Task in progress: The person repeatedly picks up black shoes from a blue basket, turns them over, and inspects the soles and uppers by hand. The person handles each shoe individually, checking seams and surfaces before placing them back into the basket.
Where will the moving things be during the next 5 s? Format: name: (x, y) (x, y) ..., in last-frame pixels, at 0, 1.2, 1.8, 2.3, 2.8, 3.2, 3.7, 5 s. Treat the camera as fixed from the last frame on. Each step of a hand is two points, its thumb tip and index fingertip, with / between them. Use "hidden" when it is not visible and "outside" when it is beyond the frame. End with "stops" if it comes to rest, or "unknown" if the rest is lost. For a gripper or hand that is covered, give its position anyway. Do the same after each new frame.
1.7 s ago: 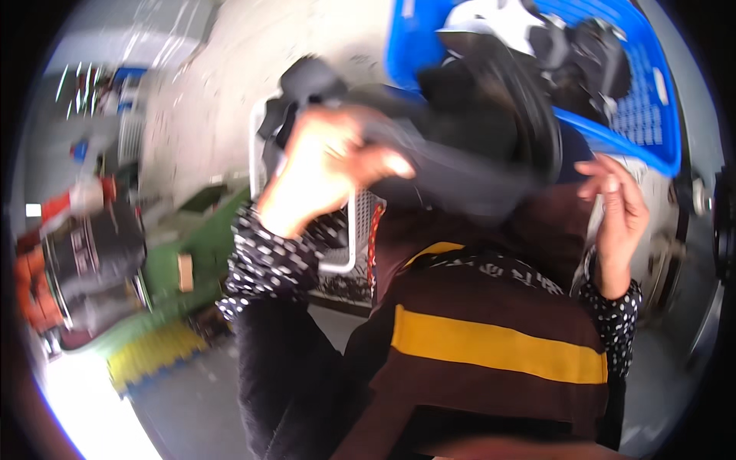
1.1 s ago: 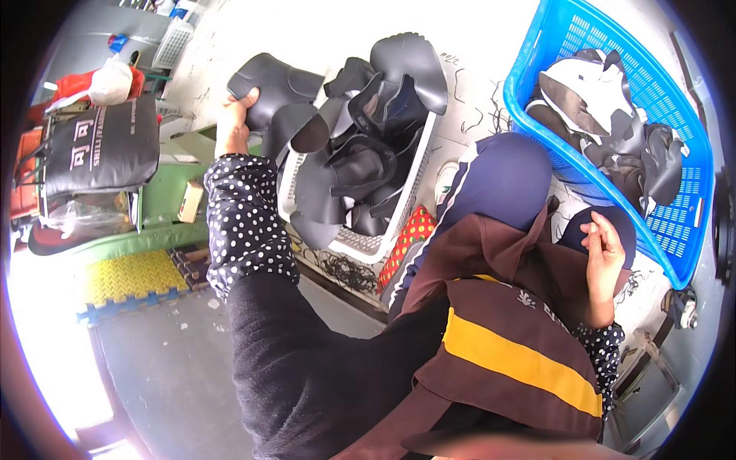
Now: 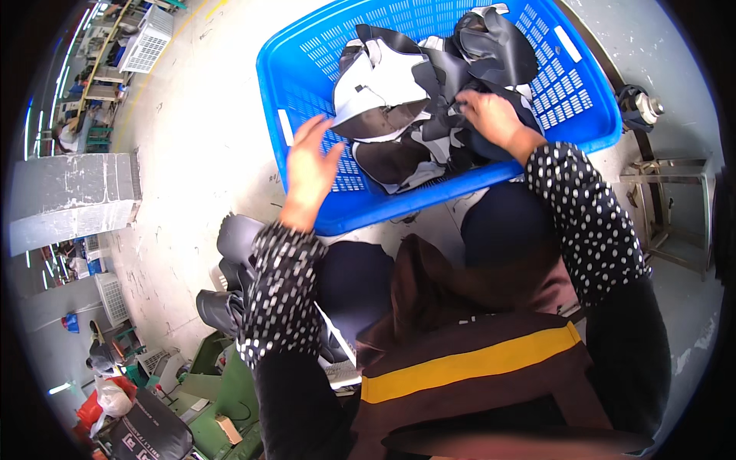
black shoe upper with white lining: (382, 92) (319, 88) (220, 177) (294, 259) (407, 296) (410, 293) (411, 297) (398, 286)
black shoe upper with grey lining: (414, 149) (400, 144) (404, 123) (456, 152) (504, 211) (505, 213) (518, 248) (493, 233)
left hand: (338, 145)/(330, 122) (193, 98)/(204, 75) (153, 315)/(112, 255) (270, 345)/(264, 331) (398, 274)/(389, 232) (451, 261)/(451, 251) (454, 257)/(461, 254) (417, 305)/(432, 302)
right hand: (464, 110)/(460, 100) (462, 129)/(460, 104) (468, 95)/(457, 104) (489, 146)/(495, 160) (546, 216)/(549, 220) (555, 204)/(542, 204) (541, 238)/(536, 212) (451, 264)/(458, 259)

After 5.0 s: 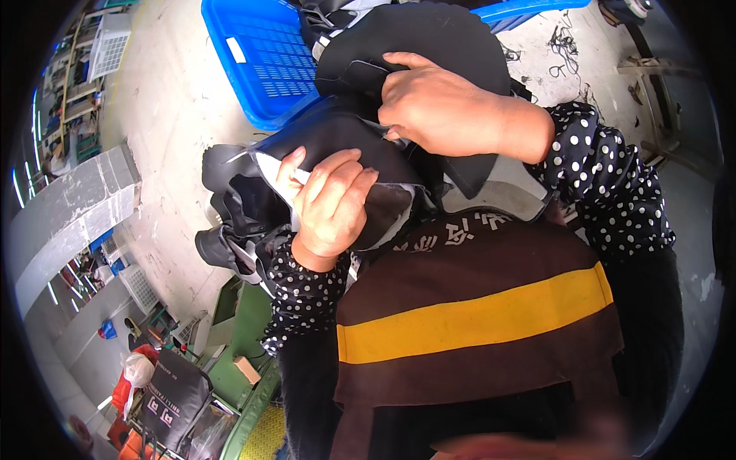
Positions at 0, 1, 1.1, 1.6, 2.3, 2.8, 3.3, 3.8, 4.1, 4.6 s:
black shoe upper with white lining: (339, 167) (315, 185) (315, 185) (326, 187) (330, 140) (310, 155) (352, 112) (370, 146) (369, 127) (343, 128)
black shoe upper with grey lining: (431, 86) (416, 113) (423, 112) (433, 78) outside outside outside outside hidden hidden
left hand: (357, 182)/(371, 175) (324, 216)/(332, 220) (328, 215)/(335, 220) (344, 176)/(278, 181) (397, 149)/(347, 135) (246, 176)/(251, 165) (312, 170)/(328, 138) (337, 195)/(314, 151) (343, 207)/(338, 192) (320, 216)/(296, 211)
right hand: (394, 133)/(403, 127) (522, 137)/(456, 99) (520, 95)/(481, 47) outside outside (421, 50)/(406, 44) (392, 146)/(356, 105) (373, 144)/(347, 136) (367, 113)/(362, 110) (414, 172)/(409, 174)

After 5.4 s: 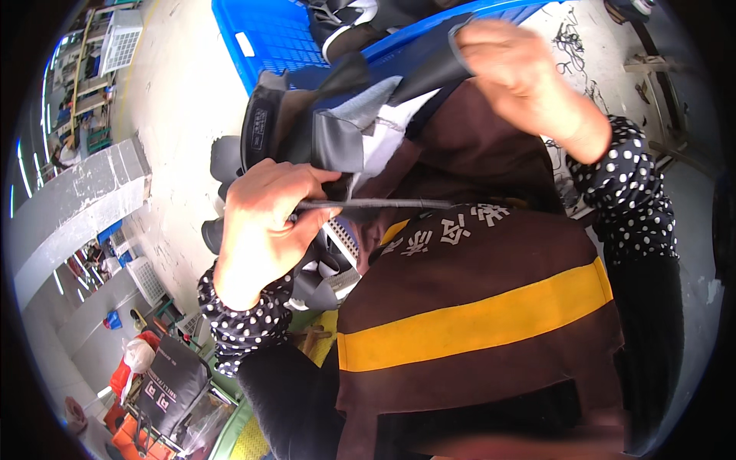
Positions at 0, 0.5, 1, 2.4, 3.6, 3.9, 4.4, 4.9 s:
black shoe upper with white lining: (345, 121) (446, 105) (426, 109) (425, 113) (417, 112) stops
left hand: (324, 212)/(312, 202) (409, 192)/(404, 179) (406, 198)/(399, 176) (415, 172)/(392, 157) (406, 154)/(400, 152) (407, 141)/(399, 143) (407, 140)/(403, 141) (411, 149)/(407, 147)
right hand: (472, 67)/(462, 68) (533, 138)/(514, 130) (449, 121)/(425, 106) (429, 125)/(420, 114) (431, 142)/(423, 119) (423, 142)/(420, 119) (421, 148)/(435, 130) (433, 157)/(441, 138)

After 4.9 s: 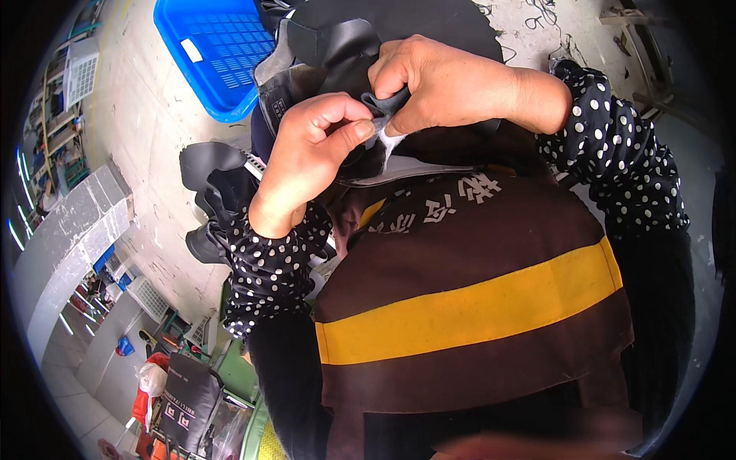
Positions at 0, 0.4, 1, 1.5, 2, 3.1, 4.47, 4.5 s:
black shoe upper with white lining: (368, 90) (365, 88) (367, 96) (363, 89) (365, 91) (365, 102) (365, 110) (365, 110)
left hand: (370, 129)/(366, 128) (368, 127)/(359, 127) (380, 130)/(373, 127) (381, 120)/(367, 125) (376, 125)/(358, 131) (366, 128)/(350, 135) (360, 134)/(346, 131) (358, 134)/(341, 133)
right hand: (397, 134)/(403, 111) (383, 124)/(395, 106) (400, 134)/(397, 118) (389, 136)/(380, 116) (395, 138)/(398, 112) (388, 132)/(411, 116) (398, 138)/(408, 132) (399, 139)/(409, 134)

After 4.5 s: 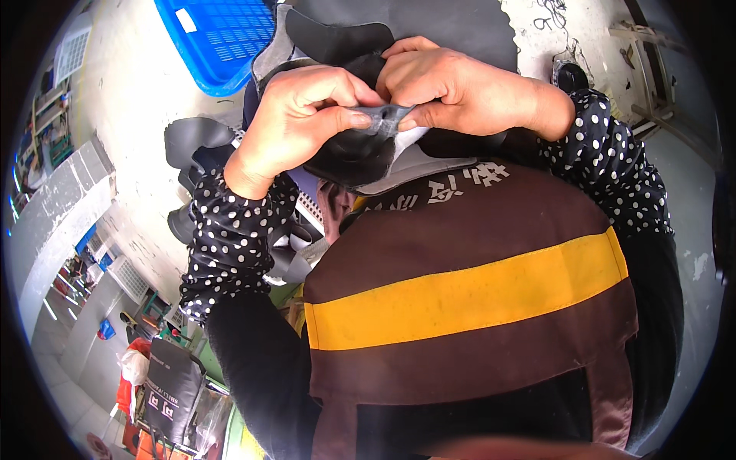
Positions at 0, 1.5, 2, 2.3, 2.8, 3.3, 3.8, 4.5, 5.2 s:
black shoe upper with white lining: (374, 92) (378, 90) (379, 91) (370, 90) (351, 71) outside outside outside outside
left hand: (363, 117)/(345, 114) (397, 165)/(404, 133) (399, 177)/(439, 140) (377, 178)/(379, 138) (352, 156)/(346, 140) (380, 49)/(397, 34) (367, 60)/(381, 47) (375, 56)/(380, 51) (365, 66)/(378, 55)
right hand: (406, 126)/(417, 121) (390, 105)/(403, 91) (383, 91)/(370, 70) (445, 63)/(438, 57) (402, 95)/(403, 96) (447, 27)/(433, 18) (446, 38)/(437, 27) (426, 19)/(420, 10) (444, 27)/(418, 19)

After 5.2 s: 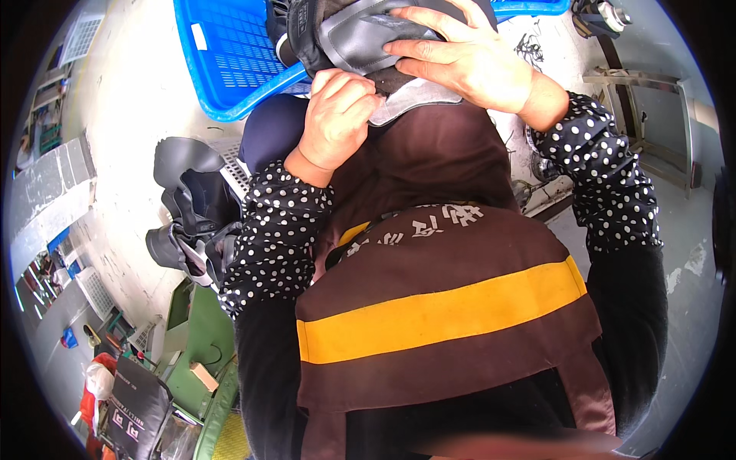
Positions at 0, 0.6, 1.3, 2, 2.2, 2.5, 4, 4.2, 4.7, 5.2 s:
black shoe upper with white lining: (385, 44) (383, 49) (394, 60) (405, 41) (406, 36) (401, 33) (392, 34) (374, 18) (371, 145) (372, 148)
left hand: (363, 109)/(377, 101) (366, 103)/(382, 91) (379, 111)/(392, 95) (391, 39)/outside (392, 26)/(410, 1) (395, 125)/(390, 71) (366, 115)/(403, 73) (353, 107)/(394, 72) (361, 240)/(365, 217) (375, 268)/(373, 217)
right hand: (438, 80)/(417, 71) (436, 82)/(408, 64) (435, 122)/(431, 85) (441, 88)/(430, 76) (437, 85)/(430, 71) (440, 88)/(433, 73) (453, 72)/(450, 69) (435, 42)/(431, 36) (443, 171)/(419, 167) (448, 179)/(429, 173)

